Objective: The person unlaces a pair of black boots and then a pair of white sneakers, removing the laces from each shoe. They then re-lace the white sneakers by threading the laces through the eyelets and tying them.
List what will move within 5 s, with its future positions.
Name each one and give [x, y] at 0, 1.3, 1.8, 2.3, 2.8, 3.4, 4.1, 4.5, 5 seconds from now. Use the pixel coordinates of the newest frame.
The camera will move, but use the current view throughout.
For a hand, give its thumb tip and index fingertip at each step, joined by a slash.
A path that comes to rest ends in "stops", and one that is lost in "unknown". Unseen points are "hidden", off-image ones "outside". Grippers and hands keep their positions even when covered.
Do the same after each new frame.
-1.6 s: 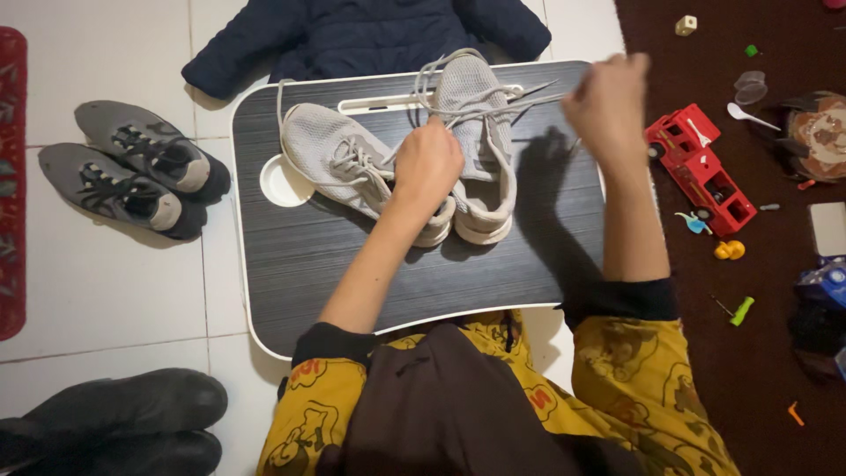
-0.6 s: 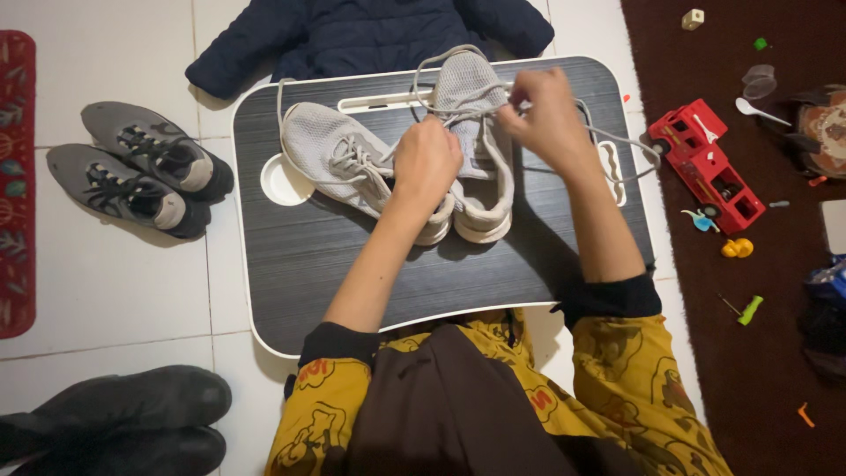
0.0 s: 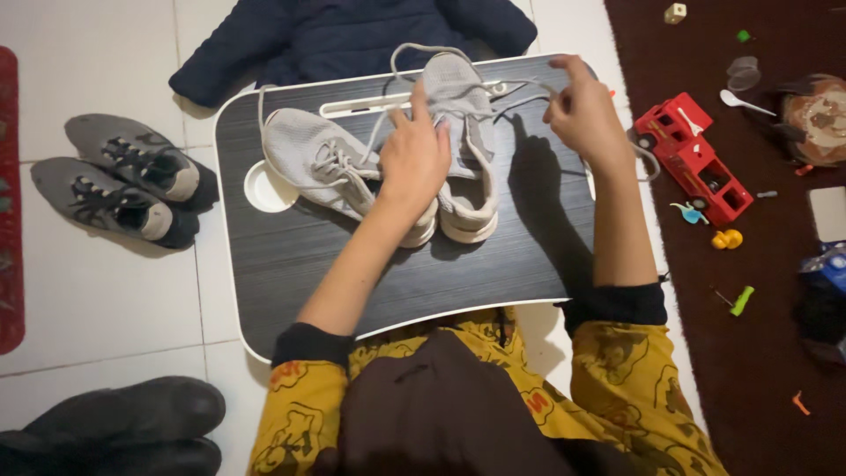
white mesh sneaker: [464, 148] [475, 122] stops
white mesh sneaker: [341, 172] [341, 172] [341, 172] [341, 172] [341, 172] [371, 174] [358, 153] [355, 150] [361, 144]
light gray shoelace: [542, 95] [594, 117] [576, 172] [596, 241] [543, 138] stops
light gray shoelace: [344, 161] [344, 161] [344, 161] [344, 161] [344, 161] [358, 131] [370, 134] [358, 121] [366, 123]
right hand: [561, 101]/[555, 69] [580, 197]/[584, 195] [618, 260]/[606, 252] [650, 295]/[668, 303] [565, 175]/[575, 178] [398, 165]/[399, 132] [396, 167]/[376, 101] [384, 136]/[396, 121] [401, 141]/[417, 131]

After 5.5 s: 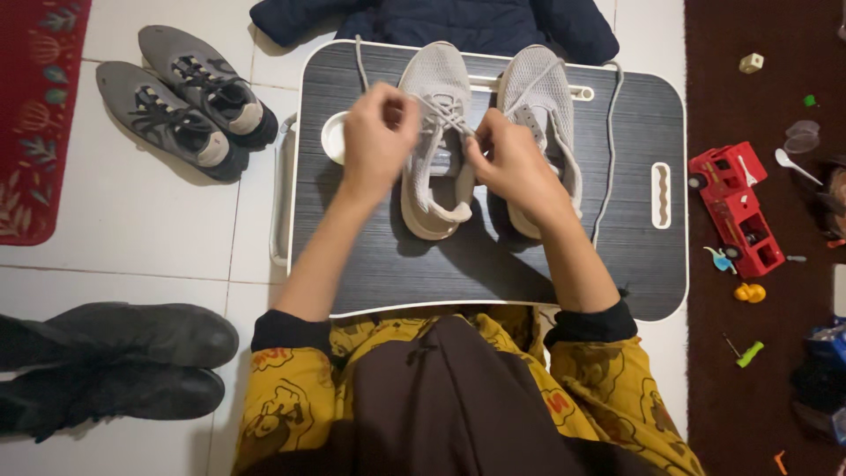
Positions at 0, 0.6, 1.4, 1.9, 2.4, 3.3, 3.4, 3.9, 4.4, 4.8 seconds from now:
light gray shoelace: [439, 112] [447, 117] [443, 113] [436, 112] [390, 122] [432, 113] [443, 117] [422, 121] [448, 117] [426, 120]
left hand: [415, 106]/[408, 111] [452, 137]/[456, 119] [434, 123]/[434, 98] [438, 118]/[426, 116] [362, 90]/[356, 117] [421, 135]/[407, 139] stops
right hand: [464, 141]/[478, 145] [459, 141]/[475, 145] [459, 141]/[475, 143] [460, 140]/[475, 144] [457, 141]/[473, 142] [454, 123]/[461, 115] [480, 110]/[487, 105] [431, 136]/[437, 126] [511, 84]/[523, 76] [432, 137]/[433, 126]

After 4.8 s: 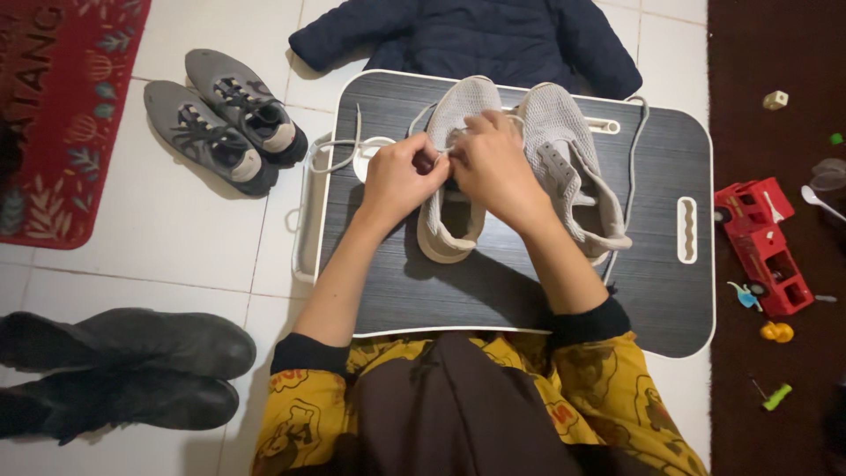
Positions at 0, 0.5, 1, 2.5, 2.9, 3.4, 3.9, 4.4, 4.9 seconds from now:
light gray shoelace: [452, 145] [484, 140] [455, 153] [460, 144] [450, 146] [469, 136] [470, 135] [457, 138] [486, 138]
right hand: [457, 162]/[458, 151] [558, 111]/[567, 104] [453, 165]/[456, 146] [460, 165]/[477, 151] [450, 158]/[452, 147] [490, 132]/[491, 111] [500, 122]/[505, 119] [455, 155]/[463, 133] [535, 108]/[544, 106]

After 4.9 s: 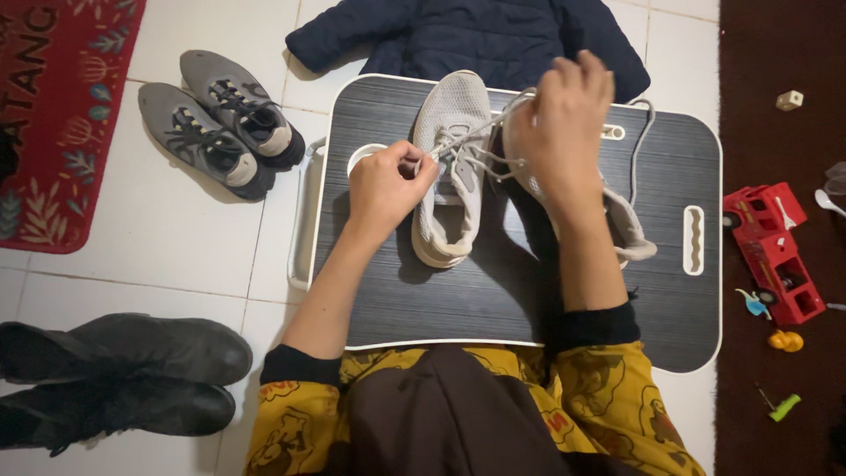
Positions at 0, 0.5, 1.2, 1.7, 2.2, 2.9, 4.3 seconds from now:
light gray shoelace: [480, 138] [453, 136] [465, 135] [493, 117] [464, 138] [461, 138] [426, 135]
left hand: [432, 159]/[421, 160] [433, 159]/[423, 160] [431, 159]/[422, 159] [428, 155]/[417, 160] [432, 159]/[426, 143] [453, 164]/[449, 155] [378, 116]/[361, 98]
right hand: [530, 107]/[539, 105] [448, 155]/[454, 138] [459, 149]/[463, 125] [449, 159]/[453, 148] [459, 181]/[487, 150] [476, 170]/[482, 168] [481, 165]/[487, 164]

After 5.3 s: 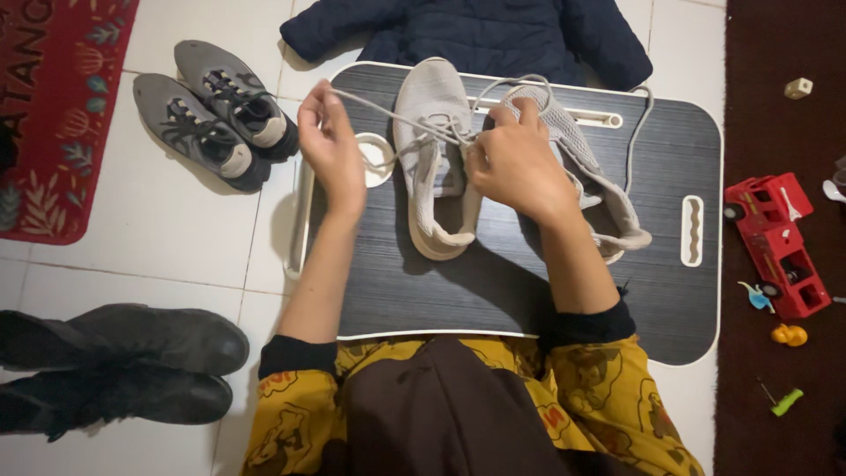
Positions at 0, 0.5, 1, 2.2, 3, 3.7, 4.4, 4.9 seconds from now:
light gray shoelace: [407, 123] [440, 128] [396, 129] [419, 121] [398, 119] [414, 124] [416, 125] [405, 126]
left hand: [339, 95]/[329, 79] [456, 152]/[449, 145] [356, 104]/[332, 80] [409, 117]/[404, 101] [363, 100]/[354, 94] [404, 115]/[392, 111] [453, 139]/[446, 129] [375, 106]/[367, 112]

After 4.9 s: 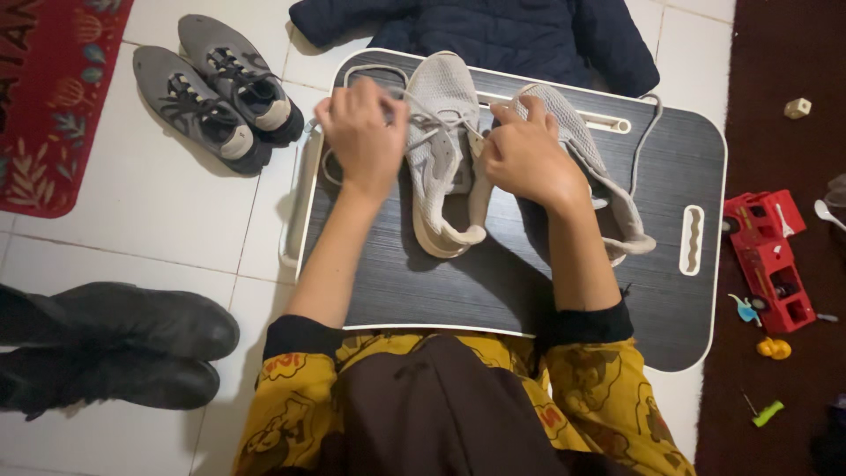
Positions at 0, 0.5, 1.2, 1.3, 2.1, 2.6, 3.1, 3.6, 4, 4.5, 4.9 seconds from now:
light gray shoelace: [416, 116] [428, 121] [458, 112] [463, 115] [479, 118] [459, 115] [453, 121] [482, 118] [481, 117] [463, 118] [470, 113]
left hand: [388, 94]/[379, 99] [450, 151]/[444, 132] [428, 137]/[426, 132] [430, 138]/[427, 133] [429, 140]/[426, 134] [427, 140]/[425, 134] [428, 139]/[424, 134] [428, 139]/[425, 134] [428, 137]/[426, 132] [448, 139]/[445, 130] [455, 115]/[449, 111]
right hand: [492, 154]/[498, 163] [466, 126]/[476, 130] [501, 98]/[513, 101] [511, 96]/[523, 90] [556, 97]/[574, 73] [481, 113]/[482, 109] [449, 126]/[454, 112] [541, 89]/[550, 89] [507, 112]/[530, 100] [470, 155]/[484, 150] [477, 150]/[486, 155]

